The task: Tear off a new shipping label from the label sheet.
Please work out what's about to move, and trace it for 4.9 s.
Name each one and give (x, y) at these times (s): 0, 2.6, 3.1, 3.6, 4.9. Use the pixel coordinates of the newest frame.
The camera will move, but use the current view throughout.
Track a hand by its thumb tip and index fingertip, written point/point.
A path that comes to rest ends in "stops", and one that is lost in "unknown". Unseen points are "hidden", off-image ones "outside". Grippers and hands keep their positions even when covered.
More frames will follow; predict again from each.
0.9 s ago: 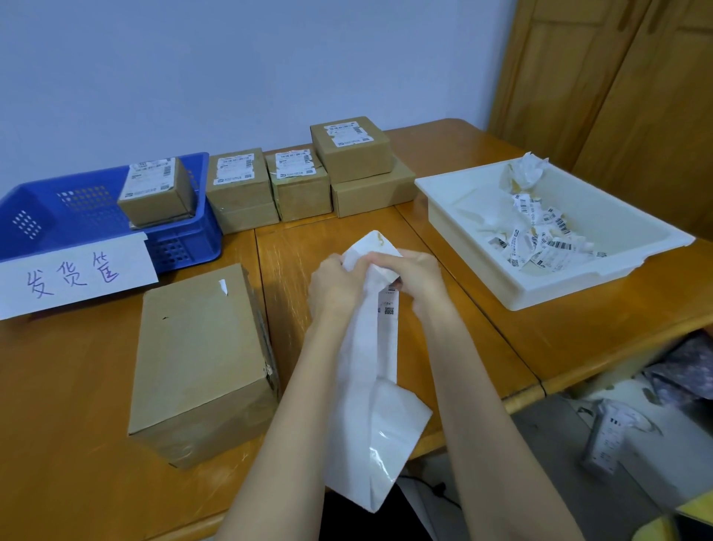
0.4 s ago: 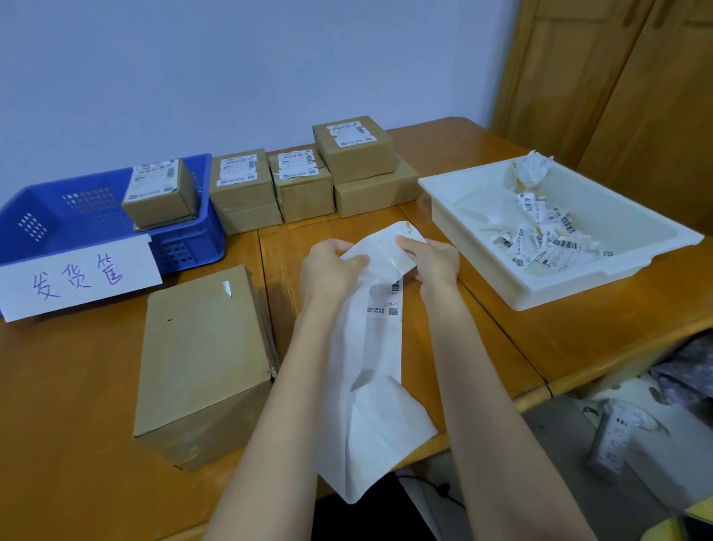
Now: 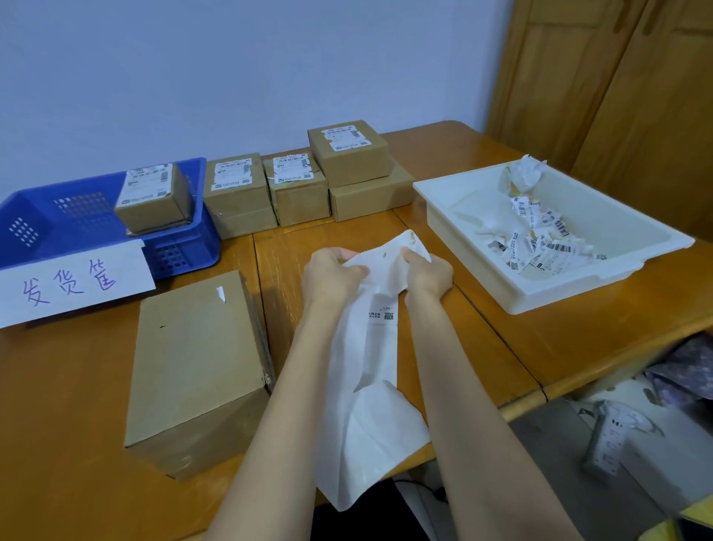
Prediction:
long white label backing sheet: (356, 379) (336, 384) (319, 385) (305, 367) (358, 344)
new white shipping label: hidden hidden hidden (391, 228) (367, 208)
left hand: (362, 266)/(359, 260) (334, 273)/(332, 254) (332, 269)/(327, 252) (319, 222)/(292, 217) (349, 216)/(356, 218)

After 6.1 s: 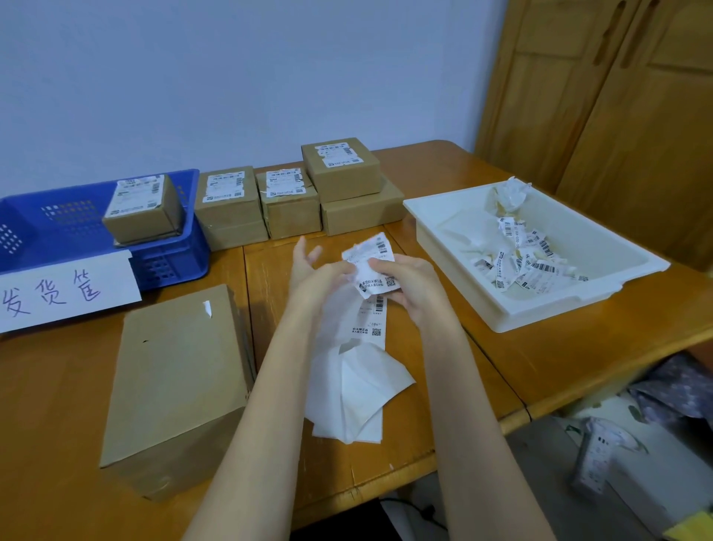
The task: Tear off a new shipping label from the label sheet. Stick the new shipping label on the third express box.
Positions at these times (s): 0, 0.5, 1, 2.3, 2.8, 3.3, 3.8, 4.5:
new white shipping label: (372, 265) (376, 250) (359, 243) (184, 344) (192, 341) (192, 343) (201, 342) (192, 349)
left hand: (356, 267)/(306, 239) (361, 275)/(363, 266) (340, 245)/(346, 260) (117, 310)/(122, 321) (133, 315)/(135, 325) (146, 312)/(116, 320) (152, 319)/(137, 314) (149, 316)/(156, 318)
right hand: (371, 263)/(369, 259) (373, 265)/(374, 248) (365, 268)/(356, 253) (181, 320)/(212, 334) (188, 321)/(218, 331) (188, 322)/(218, 332) (200, 290)/(190, 275) (181, 309)/(162, 319)

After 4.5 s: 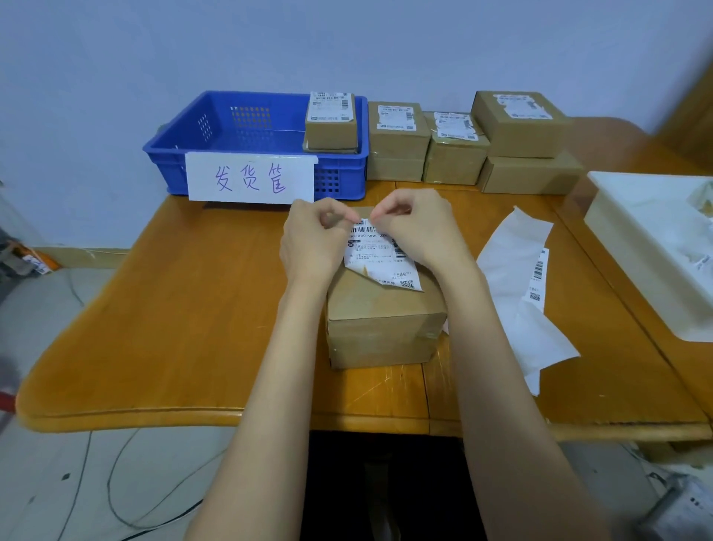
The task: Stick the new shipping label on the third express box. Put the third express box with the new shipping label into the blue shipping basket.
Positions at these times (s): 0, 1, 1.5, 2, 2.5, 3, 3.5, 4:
new white shipping label: (380, 254) (371, 261) (381, 259) (384, 260) (384, 255) (347, 212) (237, 44) (263, 66)
large brown cardboard box: (383, 294) (383, 294) (383, 294) (383, 294) (386, 291) (347, 255) (241, 83) (265, 93)
left hand: (349, 214)/(359, 217) (329, 201)/(362, 217) (351, 212)/(364, 219) (353, 228)/(355, 218) (365, 263)/(322, 234) (342, 215)/(312, 220) (235, 50)/(218, 79) (260, 76)/(251, 94)
right hand: (381, 215)/(366, 219) (361, 235)/(367, 226) (392, 290)/(389, 241) (406, 278)/(406, 232) (403, 262)/(420, 234) (356, 221)/(386, 201) (248, 56)/(270, 53) (270, 79)/(298, 64)

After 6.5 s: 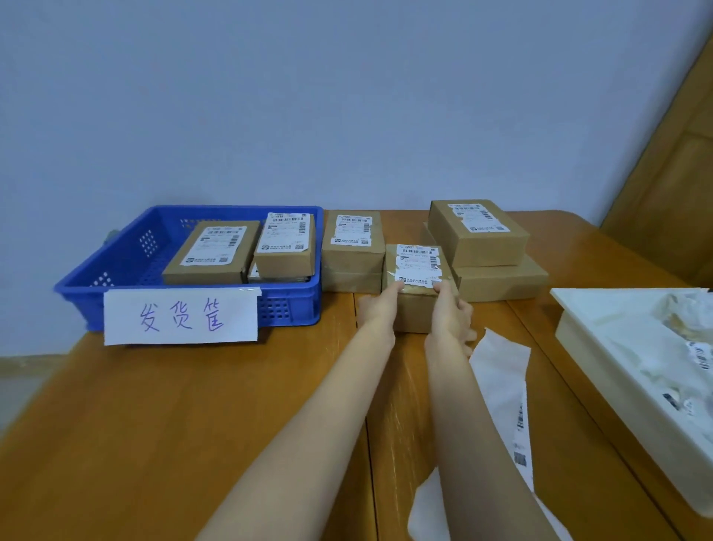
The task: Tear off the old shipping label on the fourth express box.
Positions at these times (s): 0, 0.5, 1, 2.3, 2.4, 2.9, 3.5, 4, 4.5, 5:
small taped cardboard box: (418, 287) (409, 331) (363, 411) (346, 462) (345, 464) (343, 464) (346, 461) stops
worn shipping label with torn edges: (418, 265) (407, 302) (359, 371) (341, 431) (340, 433) (338, 437) (340, 432) (342, 435) (342, 430) (344, 427)
left hand: (405, 283)/(386, 295) (383, 330)/(361, 340) (335, 447)/(303, 448) (285, 404)/(304, 393) (285, 406)/(303, 390) (288, 404)/(299, 385) stops

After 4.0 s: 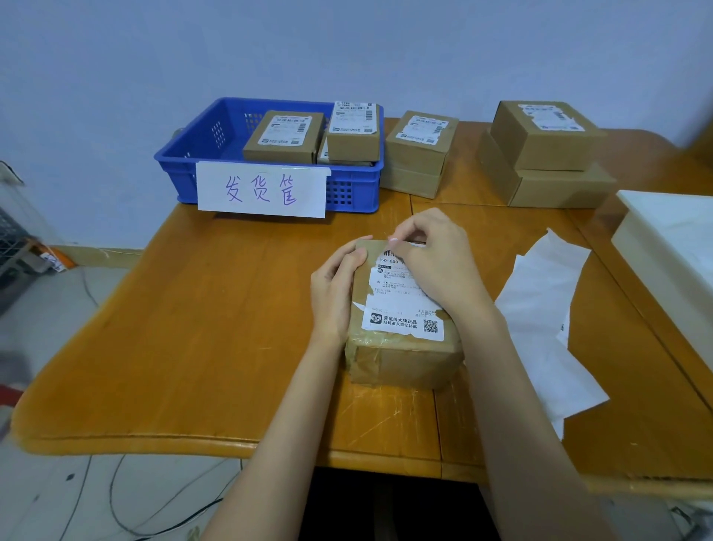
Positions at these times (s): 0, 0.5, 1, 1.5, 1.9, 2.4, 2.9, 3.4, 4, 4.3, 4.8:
right hand: (396, 237)/(394, 244) (411, 239)/(394, 231) (426, 243)/(418, 226) (412, 239)/(410, 241) (415, 238)/(412, 242) (421, 241)/(417, 242) (417, 240)/(412, 234) (420, 235)/(413, 238) (437, 235)/(435, 242) (434, 234)/(445, 230) (438, 227)/(439, 213)

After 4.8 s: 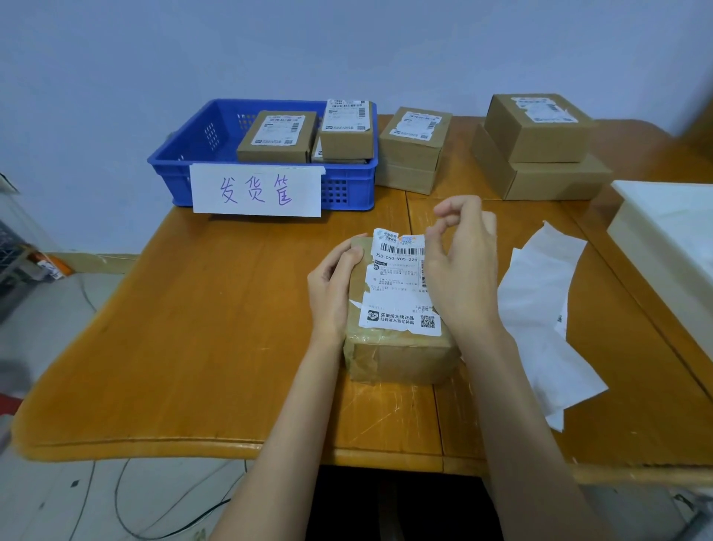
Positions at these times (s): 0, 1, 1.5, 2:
worn shipping label with torn edges: (399, 286) (385, 293) (394, 291) (395, 292)
right hand: (433, 223)/(434, 208) (368, 241)/(384, 271) (387, 248)/(393, 270) (374, 261)/(384, 276)

